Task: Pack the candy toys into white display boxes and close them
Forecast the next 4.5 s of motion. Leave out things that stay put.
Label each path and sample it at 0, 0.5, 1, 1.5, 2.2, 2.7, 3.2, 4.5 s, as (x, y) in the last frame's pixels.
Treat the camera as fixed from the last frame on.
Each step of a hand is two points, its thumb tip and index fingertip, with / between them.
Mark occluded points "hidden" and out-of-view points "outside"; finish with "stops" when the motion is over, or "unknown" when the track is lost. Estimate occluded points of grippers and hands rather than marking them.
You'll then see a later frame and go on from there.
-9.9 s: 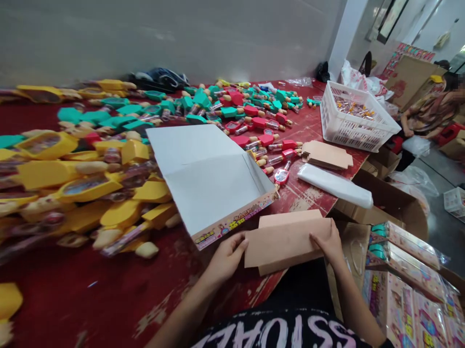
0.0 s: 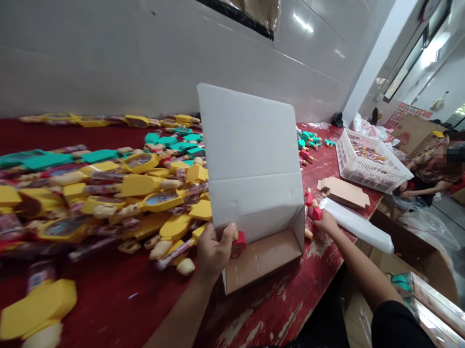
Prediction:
white display box: (256, 191) (255, 189) (254, 184) (257, 183) (255, 184) (260, 181) stops
red candy toy: (238, 243) (236, 242) (232, 239) (224, 236) hidden hidden (236, 232) (241, 231)
red candy toy: (315, 213) (319, 228) (251, 265) (231, 252) (235, 245) (243, 245) (239, 245) (245, 247)
red candy toy: hidden hidden hidden hidden (341, 247) (257, 279) (245, 261) (250, 261)
left hand: (234, 223)/(228, 228) (234, 224)/(229, 231) (232, 223)/(226, 237) (212, 230)/(220, 210) (247, 238)/(250, 238) (254, 238)/(253, 241) (215, 253)/(233, 229) (255, 258)/(257, 248)
right hand: (315, 221)/(318, 213) (321, 231)/(323, 226) (264, 255)/(272, 257) (232, 256)/(240, 241) (359, 239)/(356, 244) (259, 280)/(263, 285) (241, 263)/(244, 254) (277, 232)/(281, 237)

